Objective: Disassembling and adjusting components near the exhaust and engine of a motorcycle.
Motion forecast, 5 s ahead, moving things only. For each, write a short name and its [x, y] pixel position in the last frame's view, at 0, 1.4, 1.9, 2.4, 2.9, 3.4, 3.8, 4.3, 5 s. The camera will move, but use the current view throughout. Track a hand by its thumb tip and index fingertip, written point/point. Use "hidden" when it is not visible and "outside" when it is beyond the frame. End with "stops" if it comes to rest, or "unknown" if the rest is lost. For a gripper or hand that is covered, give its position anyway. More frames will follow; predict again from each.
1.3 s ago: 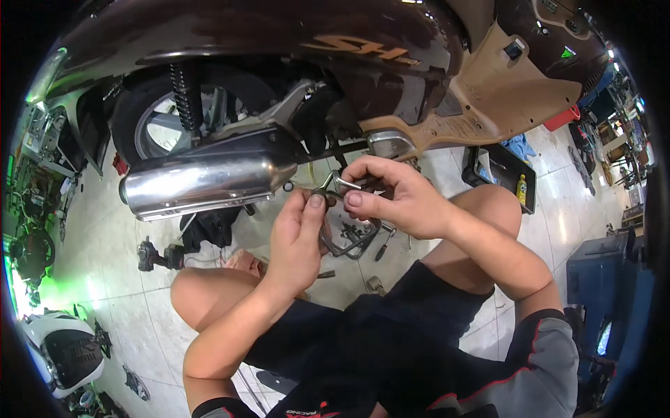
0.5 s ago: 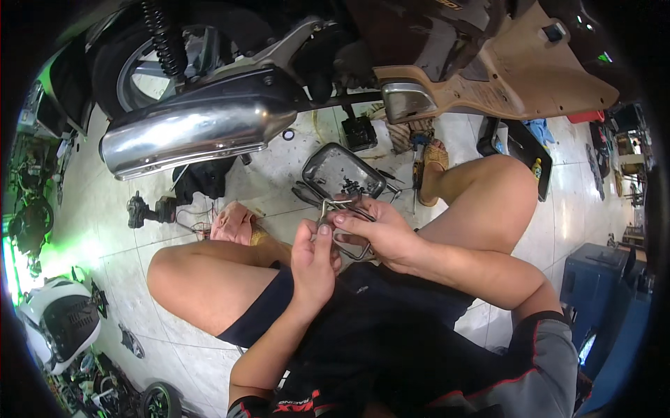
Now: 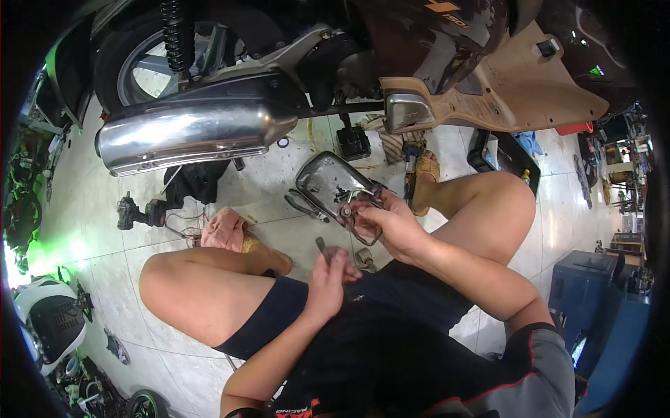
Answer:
slim steel wrench: [322, 248] [350, 204] [343, 135] [337, 128] stops
bent dark metal rod bracket with bolt: [361, 216] [371, 176] [355, 122] [343, 116] [341, 114] [335, 115] [333, 115] [342, 105] [341, 103]
left hand: [328, 253]/[341, 256] [349, 231]/[367, 234] [343, 154]/[356, 158] [335, 146]/[346, 154] [335, 147]/[347, 156] [332, 145]/[345, 154] stops
right hand: [360, 211]/[357, 197] [365, 190]/[368, 155] [351, 131]/[351, 119] [344, 118]/[343, 107] [346, 110]/[345, 106] [347, 118]/[351, 109] [344, 116]/[348, 111] [341, 106]/[349, 103] [337, 107]/[348, 101]

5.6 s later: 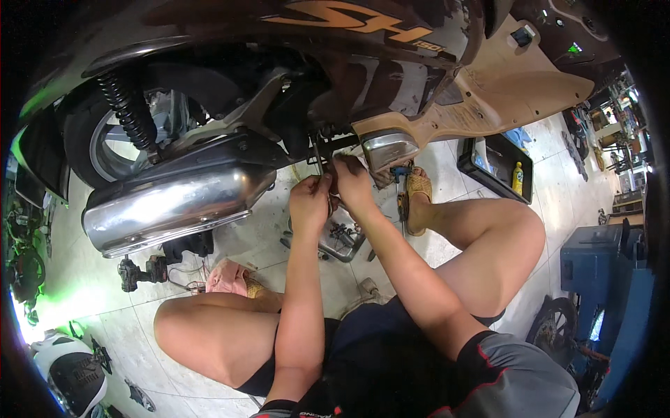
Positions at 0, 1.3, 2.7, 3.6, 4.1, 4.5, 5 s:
slim steel wrench: [318, 160] [326, 168] [327, 164] [332, 169] [332, 173] [321, 183] [315, 173]
left hand: [326, 174]/[333, 183] [329, 173]/[326, 172] [334, 167]/[327, 170] [330, 162]/[332, 168] [331, 167]/[336, 167] [320, 174]/[327, 174] [307, 189]/[315, 191]
right hand: [334, 158]/[334, 165] [336, 195]/[333, 203] [343, 196]/[338, 201] [340, 196]/[339, 204] [357, 185]/[350, 192] [364, 230]/[365, 225] [350, 233]/[351, 225]

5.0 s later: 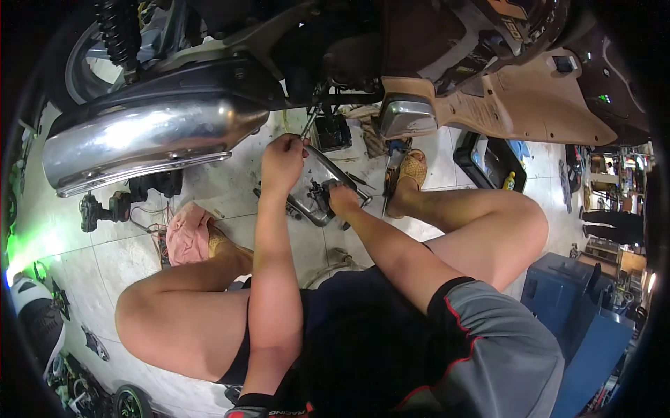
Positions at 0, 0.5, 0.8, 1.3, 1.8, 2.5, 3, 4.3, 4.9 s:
slim steel wrench: [310, 124] [302, 130] [304, 170] [317, 159] [312, 157] [337, 132] [341, 115] [347, 108] [357, 113]
left hand: [297, 140]/[305, 144] [296, 150]/[296, 148] [303, 184]/[297, 178] [306, 183]/[303, 176] [304, 178]/[303, 174] [340, 146]/[340, 143] [339, 132]/[341, 128] [345, 124]/[347, 120] [363, 131]/[360, 132]
right hand: [328, 196]/[331, 188] [345, 158]/[348, 159] [340, 136]/[336, 138] [336, 131]/[332, 134] [330, 130]/[325, 130] [341, 115]/[337, 108] [339, 110]/[344, 94] [356, 110]/[350, 94] [363, 164]/[363, 163]

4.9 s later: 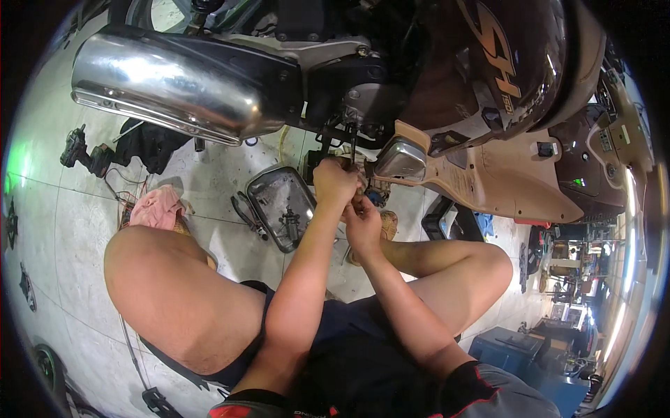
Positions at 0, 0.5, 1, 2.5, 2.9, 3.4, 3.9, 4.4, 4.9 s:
slim steel wrench: [353, 155] [351, 166] [358, 167] [351, 164] [351, 161] [350, 158] [352, 155] [350, 163] [349, 162]
left hand: [352, 171]/[349, 172] [356, 160]/[361, 160] [360, 160]/[362, 156] [358, 163]/[354, 163] [358, 168]/[352, 165] [351, 164]/[344, 163] [354, 165]/[352, 168] stops
right hand: [345, 200]/[343, 201] [343, 209]/[351, 204] [351, 206]/[360, 203] [349, 187]/[342, 191] [348, 187]/[339, 189] [342, 195]/[340, 195] [349, 184]/[348, 186] [351, 183]/[343, 186] [346, 185]/[339, 185]

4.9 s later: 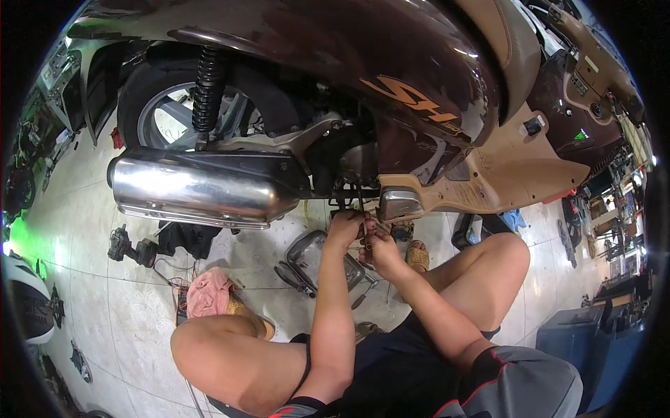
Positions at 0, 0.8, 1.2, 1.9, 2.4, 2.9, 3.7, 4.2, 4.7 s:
slim steel wrench: [363, 213] [366, 215] [365, 208] [366, 206] [367, 203] stops
right hand: [367, 233]/[362, 235] [367, 234]/[363, 238] [364, 238]/[367, 242] [370, 234]/[367, 233] [371, 247]/[379, 238] [370, 223]/[365, 232] [370, 218]/[368, 235] [376, 221]/[370, 234] [374, 232]/[369, 237]

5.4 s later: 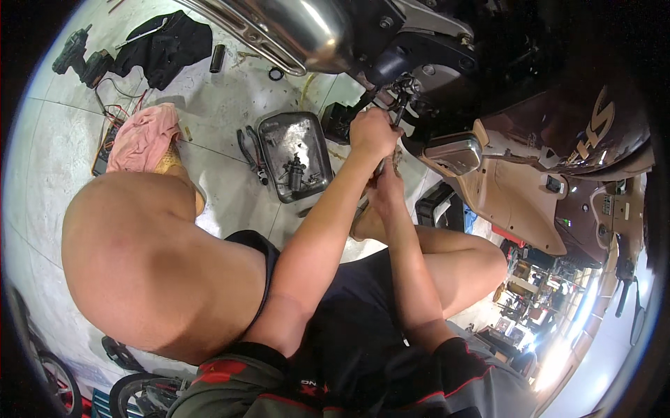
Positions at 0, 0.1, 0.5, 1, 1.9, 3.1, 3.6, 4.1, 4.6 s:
slim steel wrench: [397, 123] [398, 119] [398, 121] [398, 117] [402, 114] [388, 119] [380, 122] [385, 122] [375, 121]
left hand: [403, 133]/[389, 127] [400, 132]/[388, 126] [400, 128]/[386, 125] [391, 127]/[384, 129] [406, 126]/[397, 129] [369, 139]/[362, 168] [381, 138]/[375, 148] [374, 131]/[373, 144] [373, 128]/[377, 141]
right hand: [389, 154]/[375, 159] [389, 155]/[375, 162] [382, 157]/[374, 160] [393, 154]/[387, 157] [393, 160]/[385, 160] [383, 130]/[367, 137] [414, 242]/[411, 204] [423, 232]/[425, 202] [432, 230]/[427, 212]

